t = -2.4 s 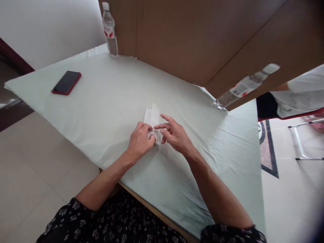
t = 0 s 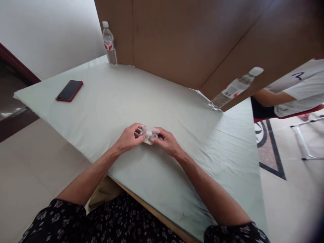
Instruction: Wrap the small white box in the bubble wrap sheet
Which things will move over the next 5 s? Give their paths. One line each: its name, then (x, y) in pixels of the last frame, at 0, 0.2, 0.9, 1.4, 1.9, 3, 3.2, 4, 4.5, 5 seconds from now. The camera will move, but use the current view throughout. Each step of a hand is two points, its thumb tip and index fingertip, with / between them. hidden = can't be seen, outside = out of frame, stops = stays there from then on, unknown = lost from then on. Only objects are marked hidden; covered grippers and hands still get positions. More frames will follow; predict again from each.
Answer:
left hand: (144, 136)/(145, 131) (146, 133)/(142, 136) (149, 140)/(149, 124) (149, 139)/(147, 124) (147, 137)/(145, 125) (146, 133)/(149, 132) (147, 134)/(149, 132) (142, 131)/(141, 123) (142, 140)/(142, 120) (138, 136)/(135, 117)
right hand: (151, 138)/(147, 133) (151, 135)/(149, 136) (155, 132)/(152, 129) (151, 136)/(153, 121) (151, 132)/(152, 122) (149, 143)/(145, 136) (148, 144)/(150, 123) (148, 144)/(154, 121) (148, 140)/(151, 122) (156, 133)/(158, 121)

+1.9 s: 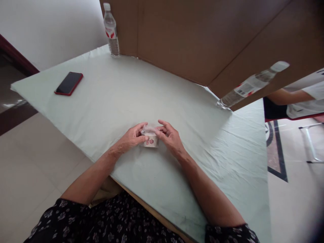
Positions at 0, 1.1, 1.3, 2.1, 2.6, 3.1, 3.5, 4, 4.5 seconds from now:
small white box with red print: (150, 140) (148, 138) (151, 138) (151, 135) (151, 133) (149, 132) (149, 132) (151, 135) (150, 135)
left hand: (150, 137)/(147, 123) (149, 133)/(152, 131) (150, 134)/(152, 131) (145, 131)/(144, 122) (144, 139)/(145, 118) (140, 135)/(138, 115) (144, 136)/(140, 117) (145, 138)/(143, 118) (145, 138)/(144, 119)
right hand: (154, 131)/(155, 121) (152, 143)/(148, 136) (151, 145)/(153, 122) (151, 144)/(158, 120) (150, 140)/(154, 121) (160, 133)/(162, 120) (150, 141)/(156, 118) (151, 143)/(154, 123) (150, 142)/(152, 124)

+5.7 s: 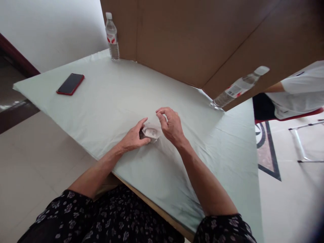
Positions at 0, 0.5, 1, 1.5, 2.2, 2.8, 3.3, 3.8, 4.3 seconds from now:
small white box with red print: (151, 134) (150, 141) (150, 138) (150, 138) (150, 138) (150, 138) (151, 133) (190, 135) (191, 135)
bubble wrap sheet: (152, 132) (153, 130) (154, 130) (156, 126) (152, 123) (152, 130) (150, 132) (151, 133) (148, 131)
left hand: (150, 140)/(147, 118) (150, 130)/(150, 125) (147, 127)/(149, 122) (141, 127)/(139, 130) (141, 129)/(142, 120) (140, 132)/(141, 129) (143, 146)/(146, 126) (144, 147)/(146, 126) (143, 143)/(143, 124)
right hand: (158, 114)/(156, 116) (168, 100)/(164, 103) (164, 123)/(163, 125) (167, 120)/(167, 123) (161, 125)/(161, 123) (158, 153)/(153, 150) (152, 138)/(152, 125) (189, 137)/(195, 127) (150, 147)/(152, 134)

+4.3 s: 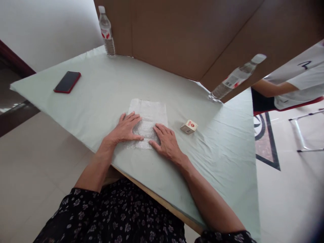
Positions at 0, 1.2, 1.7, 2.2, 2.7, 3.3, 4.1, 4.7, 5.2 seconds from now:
small white box with red print: (189, 127) (156, 125) (150, 127) (150, 127) (150, 127) (152, 126) (151, 129) stops
bubble wrap sheet: (147, 125) (150, 128) (149, 128) (150, 128) (150, 123) (153, 118) stops
left hand: (142, 137)/(142, 119) (143, 142)/(144, 122) (143, 142)/(144, 122) (142, 144)/(143, 125) (139, 145)/(144, 136) (148, 125)/(146, 127) (149, 124)/(147, 127) stops
right hand: (149, 140)/(151, 128) (155, 127)/(152, 119) (154, 132)/(151, 120) (155, 135)/(154, 124) (157, 140)/(152, 142) (159, 126)/(160, 128) (156, 125)/(159, 128) (157, 126)/(160, 129) (166, 122)/(164, 121)

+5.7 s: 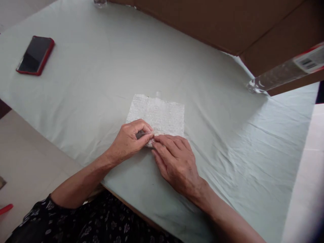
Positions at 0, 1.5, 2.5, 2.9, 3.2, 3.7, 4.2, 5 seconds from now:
small white box with red print: (151, 140) (152, 140) (150, 139) (148, 137) (147, 137) (145, 135) (145, 135) (152, 139)
bubble wrap sheet: (156, 122) (156, 122) (156, 122) (155, 124) (155, 125) (154, 125) (159, 126) (167, 130)
left hand: (152, 134)/(151, 137) (152, 134)/(151, 137) (150, 133)/(149, 132) (133, 138)/(130, 133) (128, 135)/(122, 137) (137, 131)/(130, 125) (141, 132)/(139, 132) (146, 140)/(153, 135)
right hand: (156, 149)/(151, 145) (155, 148)/(149, 148) (153, 149)/(147, 145) (152, 147)/(145, 142) (152, 146)/(144, 141) (152, 145)/(143, 139) (150, 143)/(142, 139) (160, 152)/(153, 154)

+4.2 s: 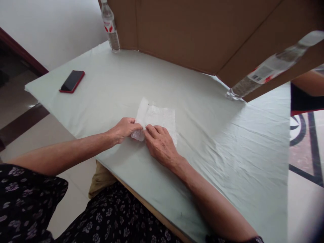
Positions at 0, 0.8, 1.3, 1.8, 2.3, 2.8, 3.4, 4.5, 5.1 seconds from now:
small white box with red print: (145, 133) (150, 134) (153, 135) (154, 135) (155, 135) (154, 136) stops
left hand: (142, 128)/(140, 128) (145, 130)/(150, 128) (150, 134)/(154, 134) (151, 135)/(154, 135) (153, 136)/(155, 134) (151, 137)/(157, 126) (152, 137)/(157, 128) (153, 136)/(157, 130) (151, 135)/(153, 130)
right hand: (149, 137)/(142, 134) (156, 141)/(151, 143) (172, 133)/(170, 134) (167, 135)/(178, 125) (162, 133)/(171, 118) (156, 136)/(158, 121) (164, 136)/(159, 118) (152, 117)/(155, 118) (150, 118)/(150, 121)

